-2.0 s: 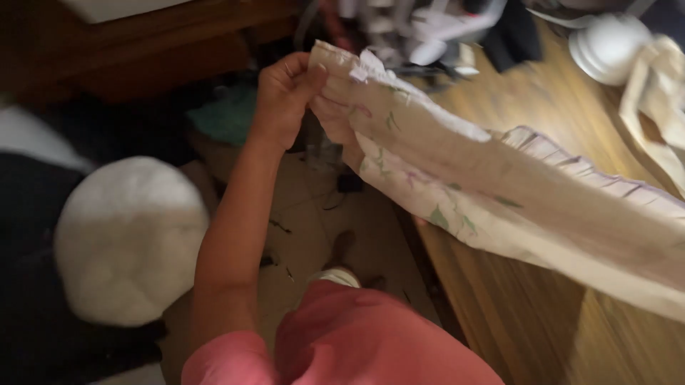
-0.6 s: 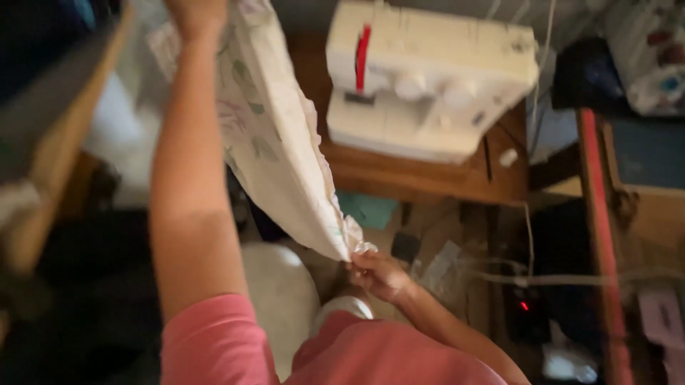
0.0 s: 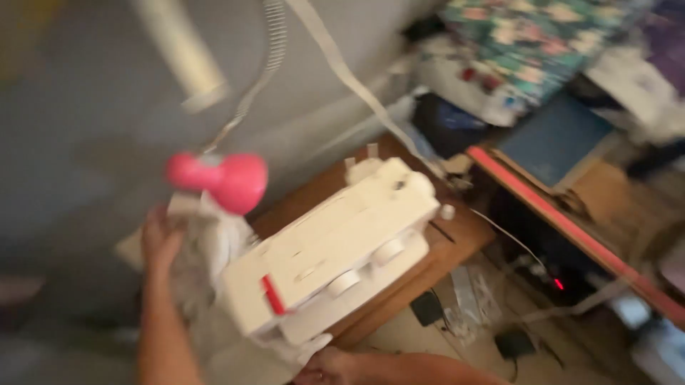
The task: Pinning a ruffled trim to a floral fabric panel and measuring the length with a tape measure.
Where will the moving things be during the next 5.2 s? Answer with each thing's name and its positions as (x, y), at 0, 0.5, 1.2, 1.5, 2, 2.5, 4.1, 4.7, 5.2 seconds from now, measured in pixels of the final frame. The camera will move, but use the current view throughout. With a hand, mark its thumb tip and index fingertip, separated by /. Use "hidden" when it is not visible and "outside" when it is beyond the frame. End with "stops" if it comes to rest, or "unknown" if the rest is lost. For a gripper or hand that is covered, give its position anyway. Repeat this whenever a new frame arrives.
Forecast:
right hand: (301, 363)/(296, 363) (509, 381)/(508, 375) outside outside unknown

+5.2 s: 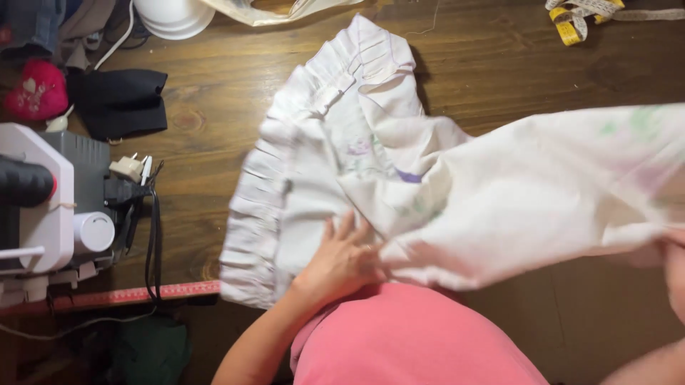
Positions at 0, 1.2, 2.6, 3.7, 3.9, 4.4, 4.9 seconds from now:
ruffled floral fabric panel with purple stripe: (401, 182) (457, 159) (430, 153) (384, 146) (395, 148) (412, 153) (412, 153)
yellow tape measure: (583, 15) (583, 15) (583, 15) (583, 15) (583, 15) (591, 10) (553, 87)
left hand: (379, 276)/(382, 237) (269, 65)/(227, 54) (400, 167)/(367, 124) (293, 140)/(258, 105) (296, 155)/(258, 125) (300, 172)/(252, 139) (438, 155)/(386, 92)
right hand: (649, 235)/(637, 236) outside (465, 134)/(482, 92) (452, 150)/(468, 103) (482, 136)/(501, 91) (570, 56)/(584, 47) (566, 150)/(545, 126)

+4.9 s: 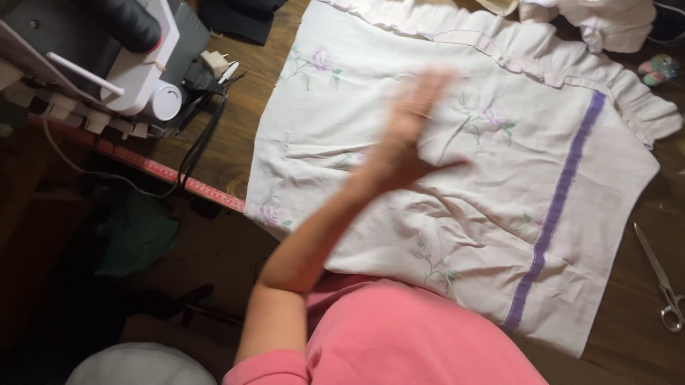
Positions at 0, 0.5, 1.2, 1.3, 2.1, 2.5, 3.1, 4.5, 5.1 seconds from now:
ruffled floral fabric panel with purple stripe: (444, 166) (444, 166) (422, 164) (422, 164) (442, 158) stops
yellow tape measure: (662, 165) (559, 245) (426, 209) (427, 209) (423, 201) (545, 198) (592, 188) (487, 125) (513, 122)
left hand: (464, 172)/(446, 87) (408, 228)/(390, 214) (360, 169)/(338, 168) (359, 169)/(335, 170) (356, 183)/(336, 180) (425, 208)/(418, 207) (301, 152)/(297, 152) (316, 51)/(314, 50) (290, 63)/(287, 65)
right hand: (586, 222)/(579, 190) (532, 266)/(533, 246) (622, 155)/(630, 165) (613, 149)/(629, 151) (562, 201)/(615, 178) (421, 235)/(428, 199) outside (676, 193)/(684, 202) (666, 206)/(674, 210)

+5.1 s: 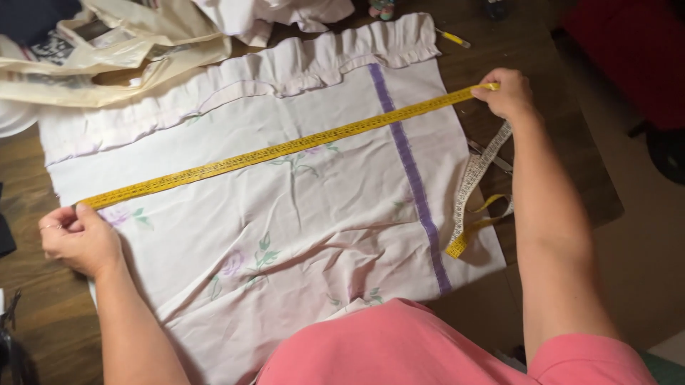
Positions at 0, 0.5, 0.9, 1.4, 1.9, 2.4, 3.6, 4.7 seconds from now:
left hand: (77, 210)/(74, 216) (85, 214)/(87, 217) (85, 215)/(88, 219) (86, 217)/(89, 220) (88, 216)/(90, 219) (90, 213)/(91, 217) (91, 207)/(93, 215) (88, 199)/(86, 205)
right hand: (474, 91)/(481, 90) (474, 90)/(480, 79) (440, 109)/(448, 92) (443, 110)/(448, 83) (446, 106)/(442, 78) (448, 107)/(445, 78) (446, 105)/(443, 76) (446, 98)/(443, 70)

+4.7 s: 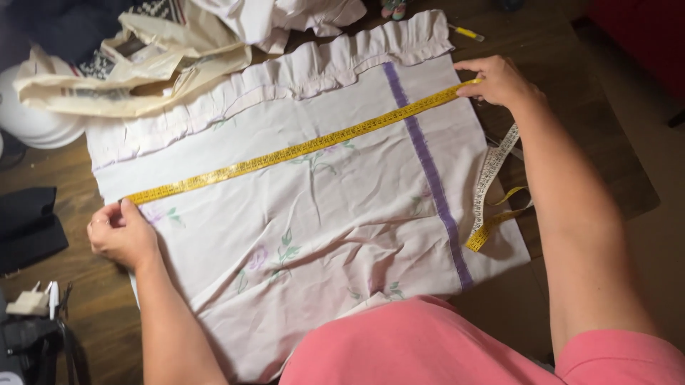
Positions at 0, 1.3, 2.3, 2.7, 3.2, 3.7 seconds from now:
yellow tape measure: (321, 142) (353, 108) (358, 106) (359, 106) (343, 115) (338, 115)
left hand: (123, 204)/(120, 209) (160, 176)/(156, 181) (180, 172)/(170, 175) stops
right hand: (458, 94)/(454, 66) (487, 56)/(485, 57) (498, 56)/(497, 55) (498, 67)/(508, 37) (442, 100)/(436, 83) (451, 98)/(446, 77)

